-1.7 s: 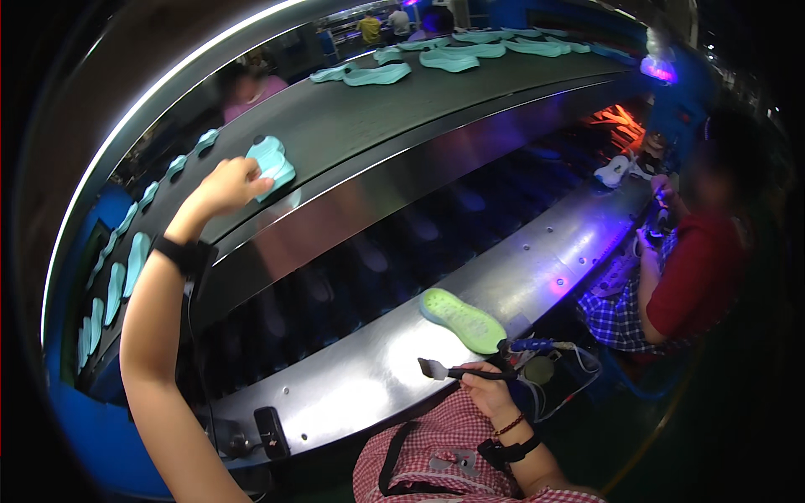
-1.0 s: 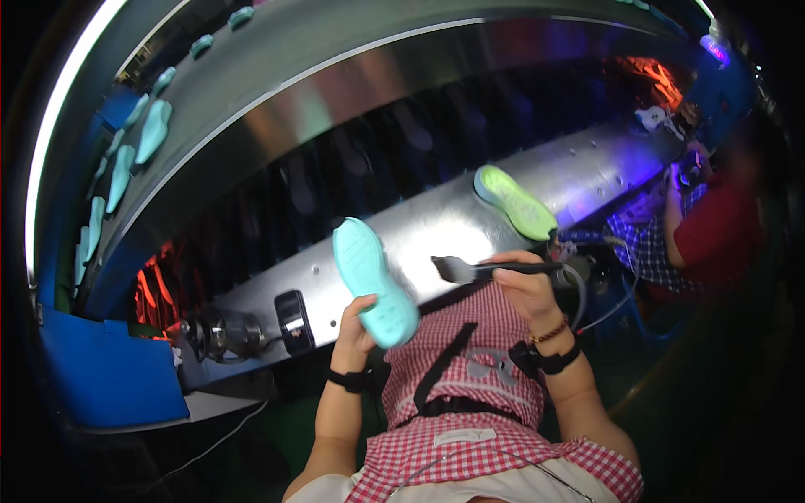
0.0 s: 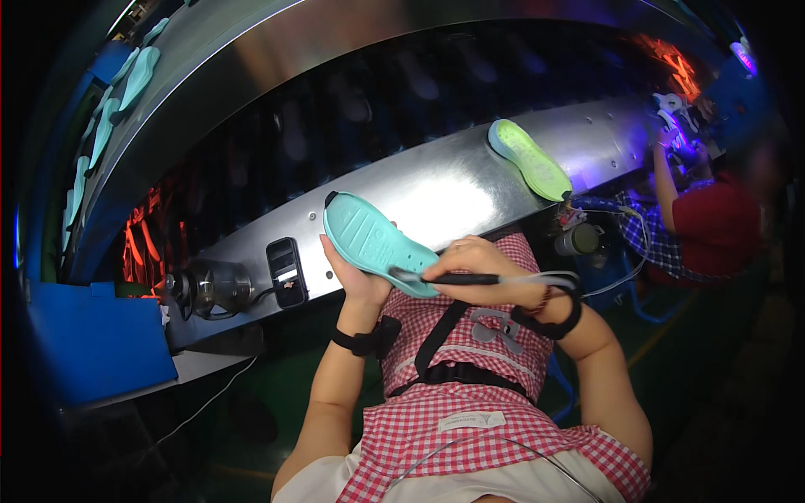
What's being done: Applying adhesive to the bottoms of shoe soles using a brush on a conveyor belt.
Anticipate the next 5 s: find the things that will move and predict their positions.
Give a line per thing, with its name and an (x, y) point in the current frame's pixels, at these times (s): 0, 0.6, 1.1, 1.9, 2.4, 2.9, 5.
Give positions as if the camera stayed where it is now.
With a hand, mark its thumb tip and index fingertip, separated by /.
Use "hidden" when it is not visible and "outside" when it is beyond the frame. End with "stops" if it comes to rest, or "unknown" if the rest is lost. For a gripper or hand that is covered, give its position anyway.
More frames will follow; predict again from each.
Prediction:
black glue brush with feed tube: (447, 279) (451, 253) (476, 252) (463, 276) (506, 286) (486, 281) (446, 310)
turquoise shoe sole: (380, 245) (388, 244) (348, 239) (419, 197) (436, 261) (402, 258) (364, 198)
left hand: (320, 237)/(364, 210) (319, 235)/(376, 201) (263, 247)/(326, 185) (361, 230)/(405, 213) (392, 251)/(422, 254) (330, 256)/(377, 257) (316, 246)/(362, 201)
right hand: (443, 286)/(432, 275) (448, 264)/(437, 247) (472, 269)/(462, 250) (458, 293)/(446, 277) (505, 305)/(486, 298) (485, 298)/(472, 286) (442, 322)/(430, 307)

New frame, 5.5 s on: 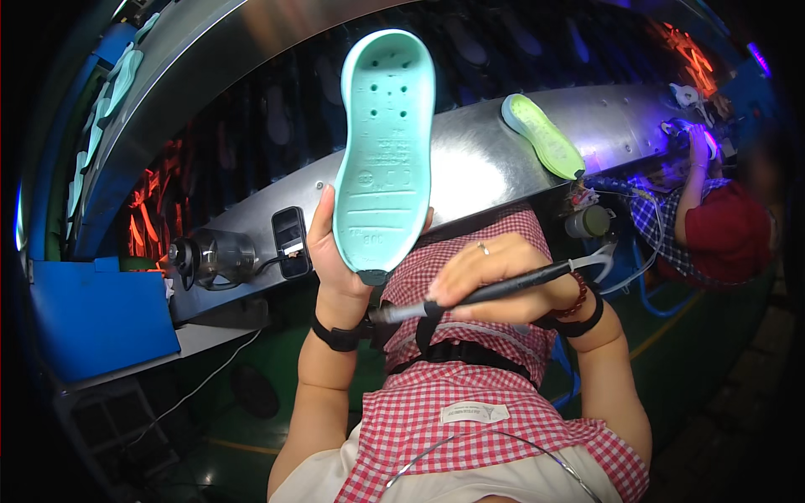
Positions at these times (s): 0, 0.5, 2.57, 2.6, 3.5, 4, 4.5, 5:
black glue brush with feed tube: (470, 296) (488, 279) (434, 229) (430, 230) (522, 191) (533, 186) (518, 174) (523, 179)
turquoise shoe sole: (385, 153) (438, 226) (400, 202) (397, 198) (137, 60) stops
left hand: (323, 186)/(381, 157) (401, 212)/(426, 210) (377, 207)/(403, 195) (373, 205)/(401, 195) (111, 59)/(155, 40) outside outside outside
right hand: (459, 317)/(448, 301) (495, 290)/(475, 285) (425, 240)/(428, 206) (425, 246)/(426, 211) (562, 193)/(536, 185) (539, 193)/(537, 180) (522, 180)/(517, 167) (528, 186)/(523, 175)

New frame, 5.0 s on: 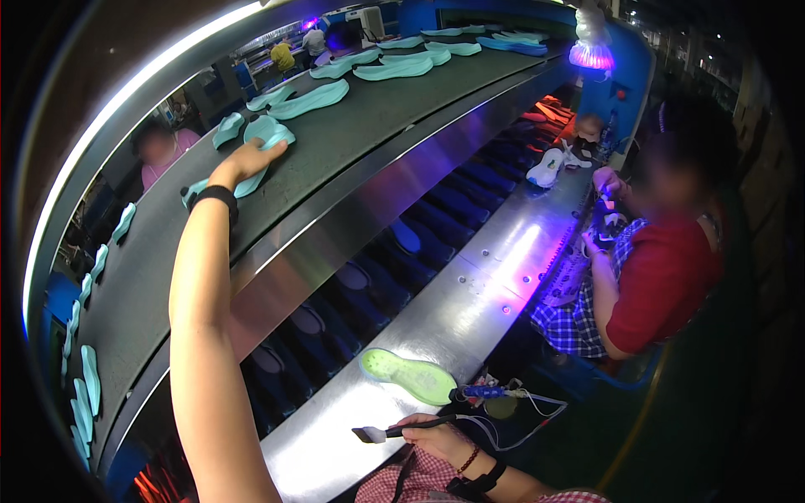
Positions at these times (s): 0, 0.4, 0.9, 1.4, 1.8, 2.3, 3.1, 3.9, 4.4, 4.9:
black glue brush with feed tube: (400, 430) (405, 438) (393, 464) (388, 477) (346, 492) outside outside outside outside outside
turquoise shoe sole: (220, 189) (220, 189) (131, 302) (233, 466) outside (328, 491) (301, 495) (274, 470) (342, 489) outside
turquoise shoe sole: (267, 136) (235, 193) (146, 293) (146, 293) hidden hidden hidden hidden hidden hidden
left hand: (284, 142)/(259, 141) (244, 212)/(226, 216) (134, 351)/(121, 341) outside/(232, 486) outside/(334, 487) (283, 499)/(302, 481) outside/(274, 486) outside/(280, 489) outside/(319, 501) outside
right hand: (407, 433)/(400, 426) (410, 443)/(401, 435) (400, 466)/(392, 457) (397, 479)/(386, 467) (349, 493)/(341, 485) outside outside outside outside outside

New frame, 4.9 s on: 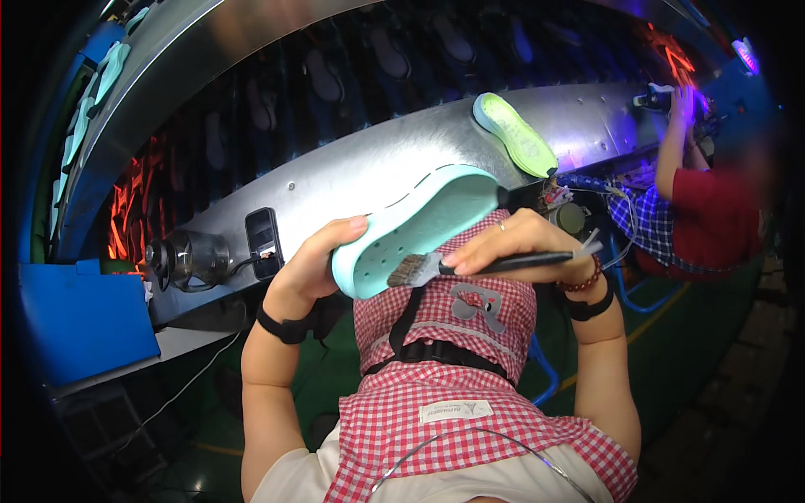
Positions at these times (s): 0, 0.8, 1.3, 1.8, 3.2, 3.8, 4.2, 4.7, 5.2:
black glue brush with feed tube: (475, 264) (449, 225) (438, 260) (464, 228) (447, 293) (484, 278) (479, 240) (443, 225) (448, 185)
turquoise shoe sole: (415, 229) (388, 229) (358, 219) (325, 202) (366, 141) (416, 227) (403, 224) (400, 191) (389, 198)
left hand: (357, 216)/(397, 222) (318, 197)/(395, 177) (283, 200)/(363, 163) (231, 206)/(315, 141) (300, 168)/(364, 142) (378, 214)/(401, 219) (371, 213)/(393, 214) (358, 197)/(392, 185) (355, 203)/(392, 195)
right hand: (487, 281)/(469, 271) (439, 235)/(434, 215) (423, 276)/(409, 258) (461, 245)/(449, 222) (441, 315)/(424, 302) (485, 295)/(459, 287) (490, 253)/(469, 246) (437, 233)/(422, 224) (434, 178)/(432, 159)

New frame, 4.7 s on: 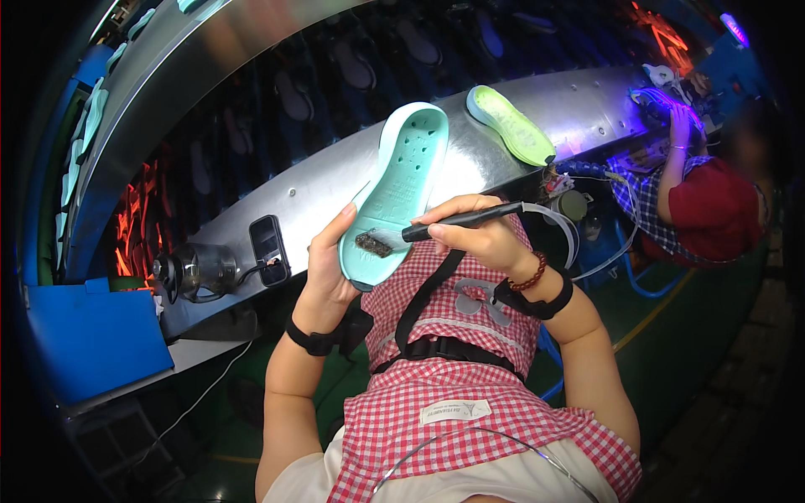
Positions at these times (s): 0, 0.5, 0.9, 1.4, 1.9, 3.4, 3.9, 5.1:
black glue brush with feed tube: (438, 226) (442, 186) (493, 206) (471, 197) (491, 197) (431, 205) (443, 262) (445, 257)
turquoise shoe sole: (395, 195) (386, 202) (284, 142) (108, 91) stops
turquoise shoe sole: (191, 4) (191, 4) (191, 4) (191, 4) (187, 12) (379, 229) (347, 217) (397, 175)
left hand: (353, 204)/(386, 190) (352, 209)/(388, 199) (217, 192)/(267, 149) (157, 19)/(148, 33) (149, 25)/(154, 27) (319, 214)/(379, 192) (287, 213)/(350, 175) (332, 205)/(374, 184)
right hand: (432, 235)/(418, 227) (428, 179)/(424, 161) (522, 210)/(502, 191) (490, 198)/(476, 183) (499, 204)/(493, 187) (420, 223)/(411, 211) (432, 286)/(416, 268) (436, 260)/(425, 243)

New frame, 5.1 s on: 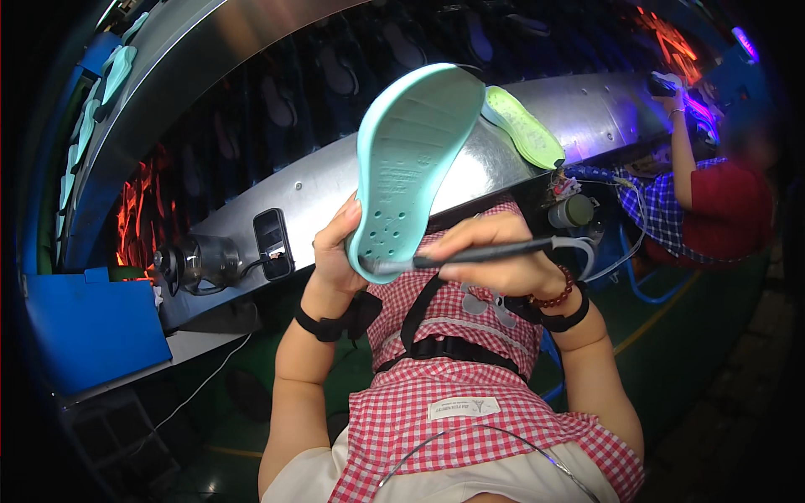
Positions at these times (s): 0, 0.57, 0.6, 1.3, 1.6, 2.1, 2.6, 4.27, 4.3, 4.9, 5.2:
black glue brush with feed tube: (459, 255) (485, 251) (481, 255) (467, 235) (448, 288) (473, 238) (452, 234) (482, 288) (486, 285) (498, 245) (476, 189)
turquoise shoe sole: (410, 170) (420, 239) (416, 239) (377, 228) (371, 224) (339, 223) (321, 191) (421, 242) (418, 241) (400, 227) (403, 206)
left hand: (344, 198)/(386, 179) (372, 216)/(410, 224) (365, 217)/(405, 225) (309, 191)/(384, 167) (290, 206)/(367, 174) (242, 233)/(314, 169) (227, 206)/(297, 140) (388, 223)/(412, 231) (387, 223)/(411, 232) (360, 219)/(387, 217) (367, 213)/(402, 208)
right hand: (450, 259)/(439, 241) (489, 282)/(472, 269) (485, 279)/(467, 264) (459, 248)/(451, 229) (440, 294)/(430, 278) (455, 261)/(443, 241) (457, 248)/(446, 229) (486, 295)/(460, 287) (489, 294)/(461, 287) (492, 265)/(474, 250) (471, 191)/(462, 184)

